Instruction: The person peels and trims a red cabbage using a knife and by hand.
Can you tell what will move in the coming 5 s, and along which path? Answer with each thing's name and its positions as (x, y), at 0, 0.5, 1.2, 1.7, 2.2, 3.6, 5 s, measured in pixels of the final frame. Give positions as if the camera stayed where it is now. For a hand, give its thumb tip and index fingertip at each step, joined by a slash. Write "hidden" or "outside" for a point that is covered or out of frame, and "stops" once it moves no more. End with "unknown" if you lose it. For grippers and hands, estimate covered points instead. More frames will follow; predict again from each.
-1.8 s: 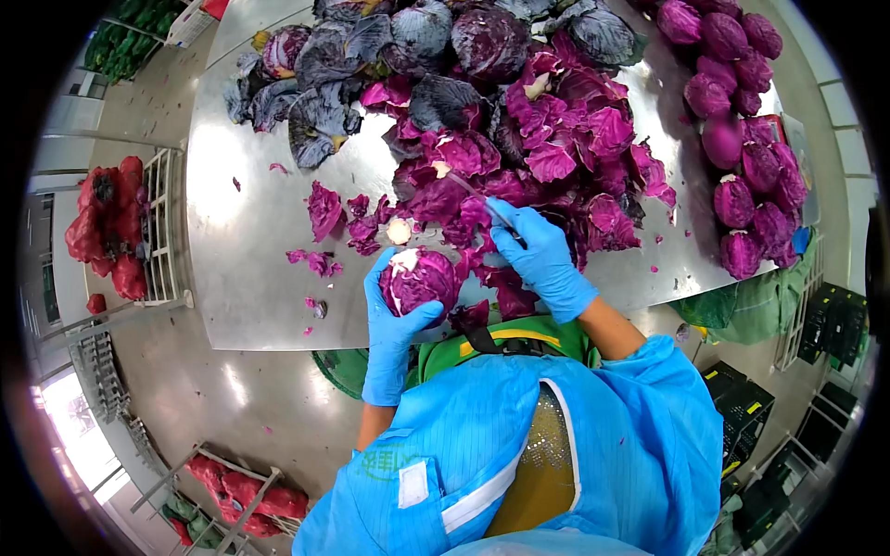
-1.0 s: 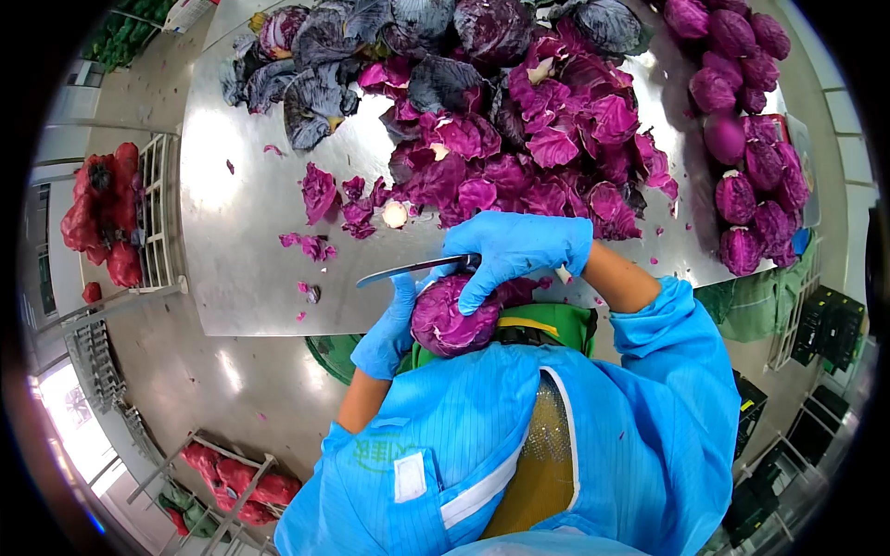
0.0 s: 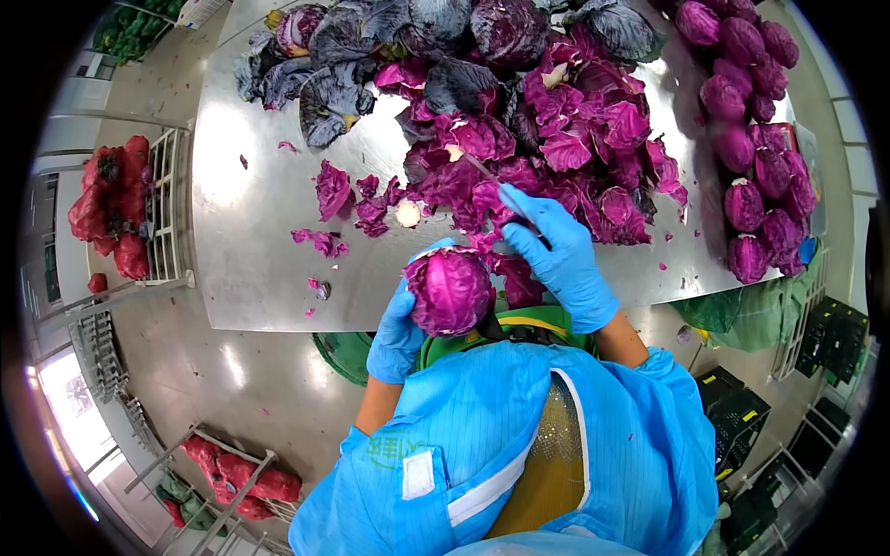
red cabbage head: (449, 291) (463, 312) (422, 264) (416, 278) (424, 265) (425, 280) (424, 274)
curved knife with black handle: (501, 188) (454, 190) (444, 219) (492, 230) (436, 259) (449, 232) (448, 255)
left hand: (408, 295)/(444, 250) (439, 319)/(466, 262) (456, 300)/(385, 239) (441, 311)/(377, 249) (457, 286)/(384, 240) (448, 312)/(372, 264) (454, 296)/(387, 254)
right hand: (500, 234)/(509, 186) (460, 237)/(460, 232) (449, 252)/(452, 235) (495, 257)/(482, 241) (454, 276)/(469, 272) (441, 248)/(446, 226) (473, 284)/(478, 279)

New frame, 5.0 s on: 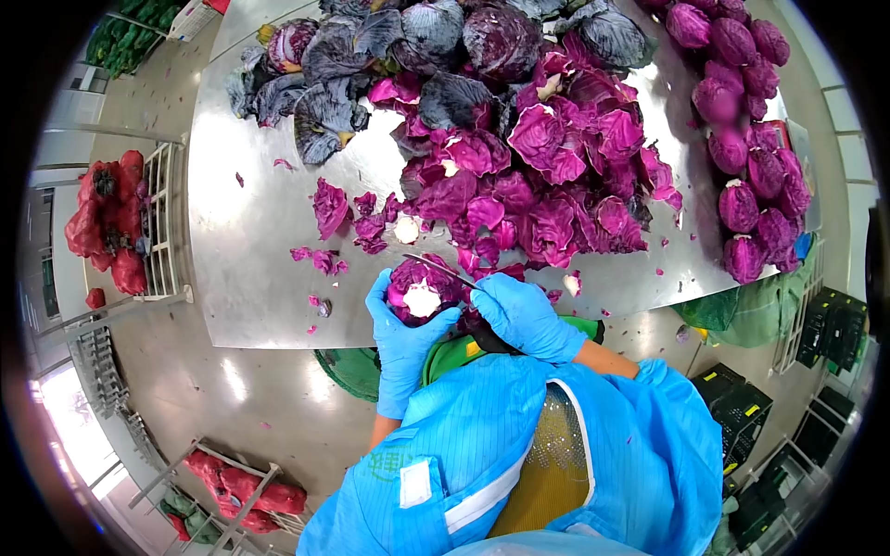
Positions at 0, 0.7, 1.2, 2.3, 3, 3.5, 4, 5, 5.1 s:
red cabbage head: (424, 291) (433, 261) (434, 259) (439, 271) (435, 276) stops
curved knife with black handle: (448, 271) (452, 250) (443, 251) (441, 233) (452, 274) (422, 298) (458, 208) (426, 255) (418, 248)
left hand: (455, 311)/(387, 271) (467, 280)/(392, 232) (464, 282)/(402, 233) (459, 299)/(398, 240) (443, 308)/(412, 236) (446, 307)/(432, 239) (439, 313)/(418, 246) (439, 310)/(418, 293) (435, 316)/(414, 295)
right hand: (474, 300)/(478, 293) (469, 267)/(480, 267) (463, 273)/(479, 269) (456, 252)/(453, 228) (454, 286)/(443, 239) (464, 275)/(452, 264) (478, 254)/(479, 200) (441, 307)/(432, 241) (441, 308)/(430, 243)

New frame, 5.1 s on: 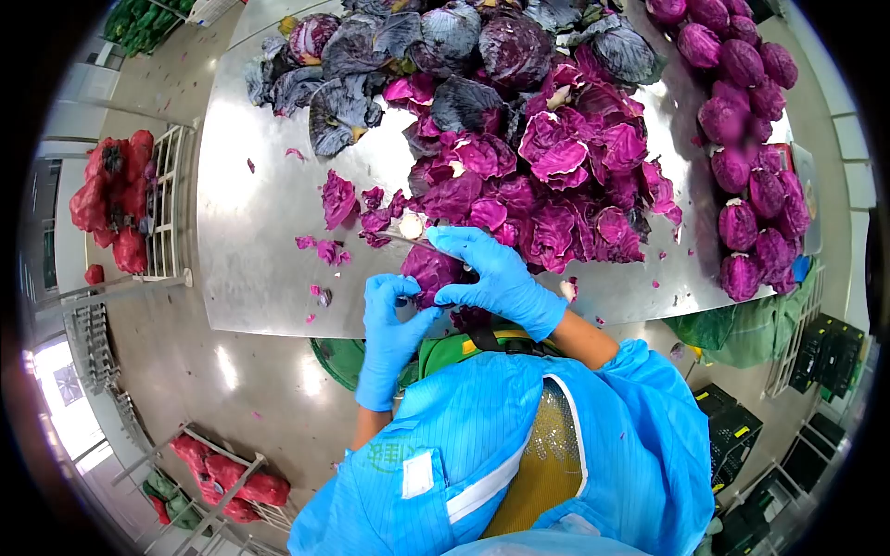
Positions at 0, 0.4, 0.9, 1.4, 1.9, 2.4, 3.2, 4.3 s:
red cabbage head: (434, 274) (432, 273) (435, 264) (434, 258) (436, 254) (442, 257) (465, 268) (461, 288)
curved knife with black handle: (421, 242) (436, 234) (448, 221) (449, 217) (451, 209) (452, 213) (457, 224) (474, 238)
left hand: (434, 310)/(414, 288) (415, 310)/(405, 298) (427, 304)/(410, 273) (426, 292)/(405, 272) (430, 281)/(403, 255) (461, 288)/(418, 223) (482, 299)/(445, 242) (480, 317)/(430, 265)
right hand: (439, 302)/(433, 238) (442, 293)/(437, 230) (444, 276)/(446, 222) (444, 268)/(449, 217) (443, 261)/(451, 210) (455, 261)/(456, 217) (469, 269)/(486, 252) (481, 284)/(486, 257)

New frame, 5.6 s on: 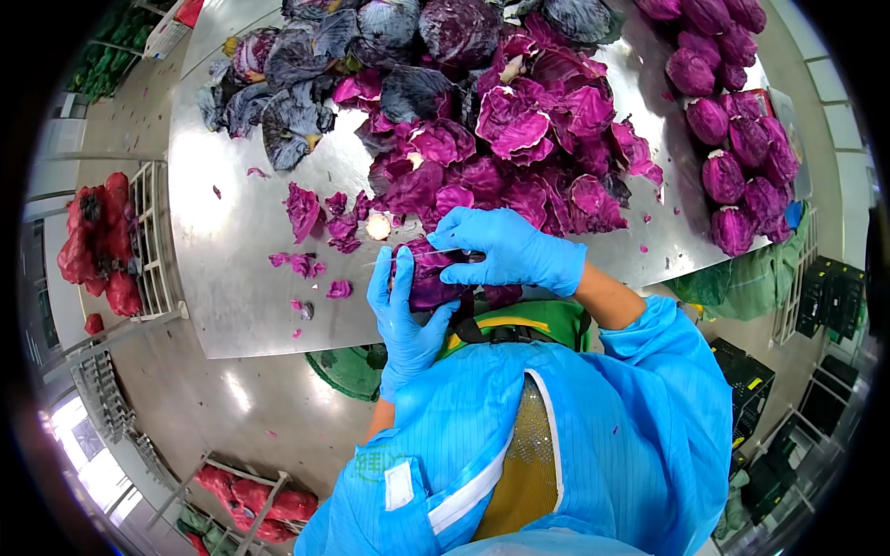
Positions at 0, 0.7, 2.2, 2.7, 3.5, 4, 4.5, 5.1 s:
red cabbage head: (428, 275) (426, 277) (399, 294) (427, 308) (414, 270) (422, 276) (423, 284) (448, 317)
curved knife with black handle: (441, 252) (440, 198) (447, 240) (432, 270) (412, 313) (434, 233) (442, 304) (446, 324)
left hand: (453, 305)/(406, 255) (457, 303)/(383, 255) (420, 332)/(358, 263) (440, 340)/(390, 253) (413, 306)/(390, 243) (449, 324)/(382, 232) (443, 333)/(398, 249) (462, 354)/(434, 277)
right hand: (450, 267)/(436, 248) (461, 252)/(470, 200) (445, 292)/(441, 205) (472, 195)/(476, 177) (438, 303)/(429, 278) (449, 295)/(434, 216) (463, 282)/(451, 241) (472, 314)/(453, 281)

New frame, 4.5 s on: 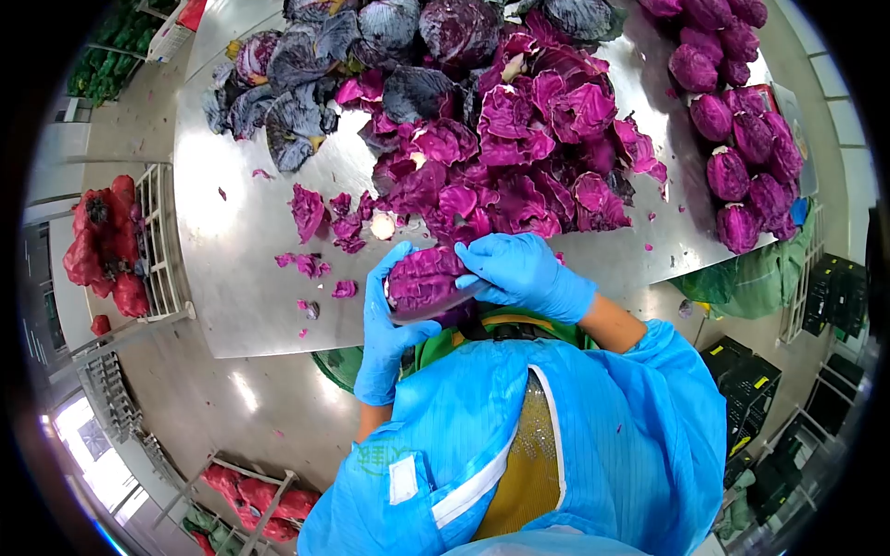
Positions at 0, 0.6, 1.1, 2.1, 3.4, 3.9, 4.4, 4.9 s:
red cabbage head: (426, 284) (451, 316) (429, 275) (447, 280) (420, 277) (407, 275) stops
curved knife with black handle: (445, 303) (450, 323) (445, 240) (445, 271) (445, 227) (490, 238) (415, 288) (422, 290)
left hand: (446, 332)/(401, 249) (465, 353)/(437, 276) (453, 297)/(392, 255) (481, 308)/(417, 245) (444, 294)/(382, 254) (442, 308)/(363, 244) (437, 314)/(368, 241) (440, 296)/(367, 248)
right hand: (466, 281)/(454, 241) (475, 313)/(456, 280) (447, 297)/(451, 259) (465, 282)/(459, 248) (458, 269)/(451, 250) (491, 252)/(486, 212) (437, 295)/(404, 242) (444, 279)/(433, 254)

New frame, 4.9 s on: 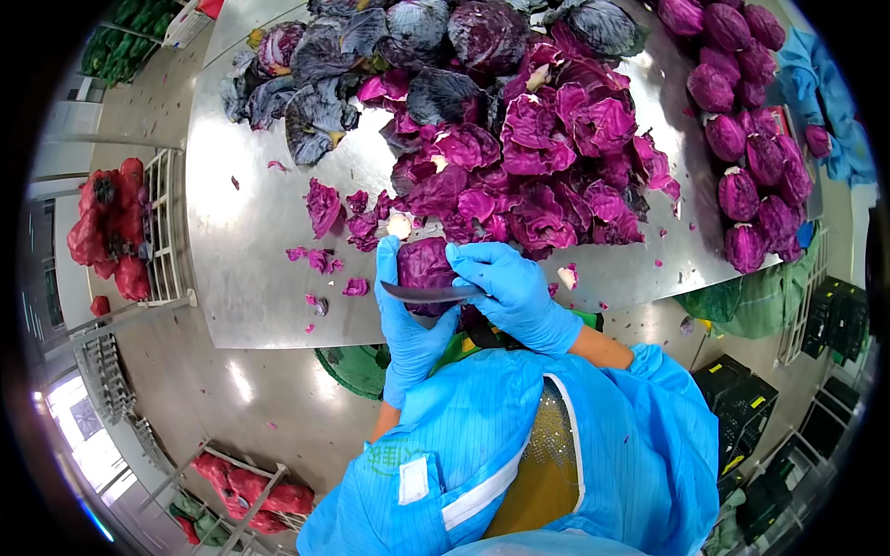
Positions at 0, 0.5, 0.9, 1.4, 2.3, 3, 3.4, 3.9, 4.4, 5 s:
red cabbage head: (428, 274) (431, 292) (441, 253) (480, 292) (491, 323) (501, 315) (511, 316) (509, 327) (505, 287) (473, 264)
curved knife with black handle: (438, 293) (528, 190) (507, 198) (473, 207) (483, 265) (513, 244) (537, 247) (523, 258) (523, 215) (514, 208)
left hand: (455, 300)/(386, 247) (456, 338)/(382, 246) (446, 328)/(387, 232) (490, 344)/(438, 244) (460, 332)/(452, 313) (478, 348)/(458, 297) (489, 343)/(477, 294) (487, 366)/(467, 343) (403, 300)/(427, 286) (408, 244)/(470, 232)
right hand: (460, 283)/(452, 258) (494, 244)/(482, 214) (485, 251)/(460, 205) (503, 259)/(462, 231) (489, 321)/(477, 283) (516, 306)/(491, 265) (535, 320)/(509, 263) (534, 330)/(496, 272) (542, 256)/(488, 246) (502, 279)/(494, 192)

